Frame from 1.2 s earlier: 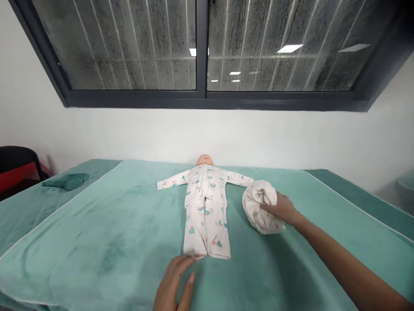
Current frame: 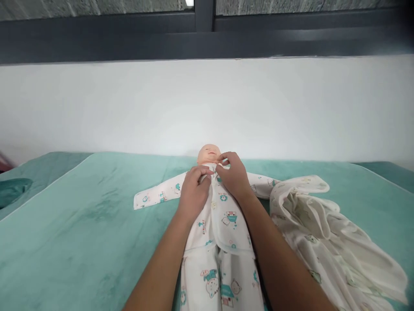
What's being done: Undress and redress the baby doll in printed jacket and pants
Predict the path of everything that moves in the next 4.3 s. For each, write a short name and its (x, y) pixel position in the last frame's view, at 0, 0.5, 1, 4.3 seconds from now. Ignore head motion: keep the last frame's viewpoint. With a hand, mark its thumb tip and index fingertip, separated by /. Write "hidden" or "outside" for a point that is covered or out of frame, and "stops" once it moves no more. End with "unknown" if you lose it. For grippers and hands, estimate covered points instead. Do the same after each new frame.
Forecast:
white jacket with teal print: (219, 216) (216, 218) (217, 220) (232, 210)
left hand: (207, 176)/(214, 174) (213, 185)/(217, 186) (213, 195)/(215, 197) (153, 163)/(173, 141)
right hand: (220, 166)/(218, 163) (212, 167)/(213, 176) (210, 173)/(216, 184) unknown

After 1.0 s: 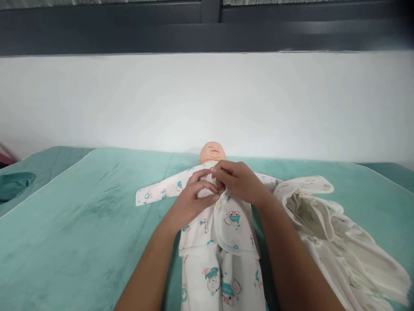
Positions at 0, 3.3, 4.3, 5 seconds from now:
white jacket with teal print: (221, 220) (238, 212) (260, 209) (266, 211)
cream baby jacket: (323, 220) (323, 220) (323, 220) (373, 236)
cream printed baby pants: (353, 272) (353, 272) (353, 272) (396, 275)
left hand: (216, 194)/(218, 196) (157, 162)/(177, 139) (184, 176)/(190, 167) (182, 176)/(185, 173)

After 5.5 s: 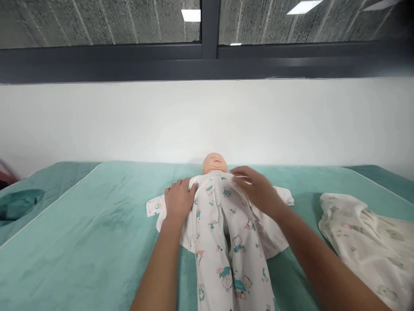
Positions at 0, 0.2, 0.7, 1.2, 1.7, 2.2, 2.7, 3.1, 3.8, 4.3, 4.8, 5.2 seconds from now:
baby doll: (215, 171) (215, 164) (214, 165) (226, 160) (237, 155) (225, 165) (223, 167) (227, 166) (214, 166) (205, 168) (219, 203) (219, 203)
white jacket with teal print: (267, 226) (269, 205) (266, 199) (194, 228) (198, 228) (266, 202) (280, 209) (280, 209) (260, 217) (262, 218) (274, 218) (274, 218)
white pants with teal print: (230, 246) (230, 246) (230, 246) (230, 246) (230, 246) (230, 246) (230, 246) (230, 246) (230, 246) (230, 246) (221, 241) (227, 279)
left hand: (194, 184)/(191, 184) (191, 184)/(190, 184) (183, 184)/(186, 188) (181, 185)/(184, 186) (179, 193)/(183, 191) (165, 189)/(166, 180) (189, 188)/(187, 181) (224, 183)/(222, 178) (243, 185)/(242, 178) (235, 180)/(236, 176) (211, 186)/(207, 181) (208, 193)/(203, 211)
right hand: (235, 179)/(231, 175) (197, 185)/(196, 184) (192, 197)/(196, 193) (205, 181)/(198, 182) (221, 172)/(213, 169) (200, 184)/(196, 183) (238, 180)/(231, 176) (257, 185)/(248, 176) (266, 183)/(261, 177) (288, 183)/(290, 175) (220, 192)/(225, 188) (231, 194)/(247, 208)

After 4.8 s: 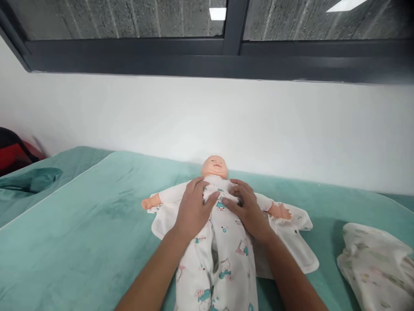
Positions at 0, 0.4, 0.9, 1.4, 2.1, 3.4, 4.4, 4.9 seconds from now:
baby doll: (215, 178) (215, 178) (215, 178) (215, 178) (215, 178) (215, 178) (217, 219) (131, 197)
white pants with teal print: (217, 255) (220, 295) outside outside outside hidden outside outside
left hand: (214, 192)/(210, 186) (210, 200)/(202, 218) (195, 273)/(189, 273) outside outside unknown
right hand: (223, 200)/(229, 197) (235, 205)/(250, 224) (256, 277)/(258, 280) outside outside unknown

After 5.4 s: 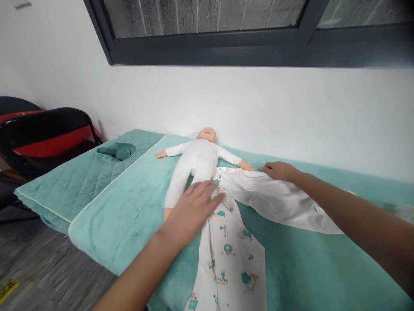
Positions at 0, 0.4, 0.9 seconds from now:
white jacket with teal print: (324, 219) (312, 227) outside
white pants with teal print: (228, 255) (245, 272) (294, 255)
left hand: (202, 205)/(220, 196) (253, 225)/(277, 226) (347, 213)/(337, 181)

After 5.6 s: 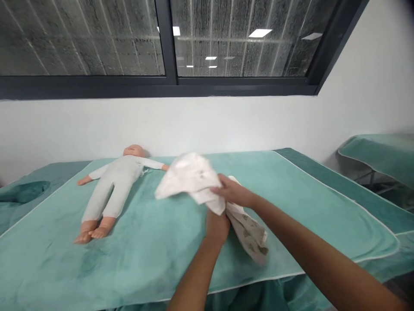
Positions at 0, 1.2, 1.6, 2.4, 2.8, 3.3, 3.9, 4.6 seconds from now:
cream baby jacket: (191, 179) (157, 216) (157, 215) (167, 213) (173, 213) (175, 209) (188, 196) (203, 194)
cream printed baby pants: (249, 232) (269, 193) (274, 199) (276, 201) (266, 209) stops
left hand: (226, 204)/(223, 195) (187, 231)/(199, 222) (182, 230)/(195, 217) (174, 185)/(177, 185) (180, 163)/(179, 162) (156, 175)/(162, 171) (160, 170)/(171, 170) (162, 167)/(161, 167)
right hand: (217, 191)/(212, 180) (266, 182)/(261, 176) (277, 196)/(277, 195) (266, 199)/(272, 194) (196, 196)/(193, 181) (214, 169)/(213, 168) (213, 161)/(216, 159) (235, 164)/(233, 162)

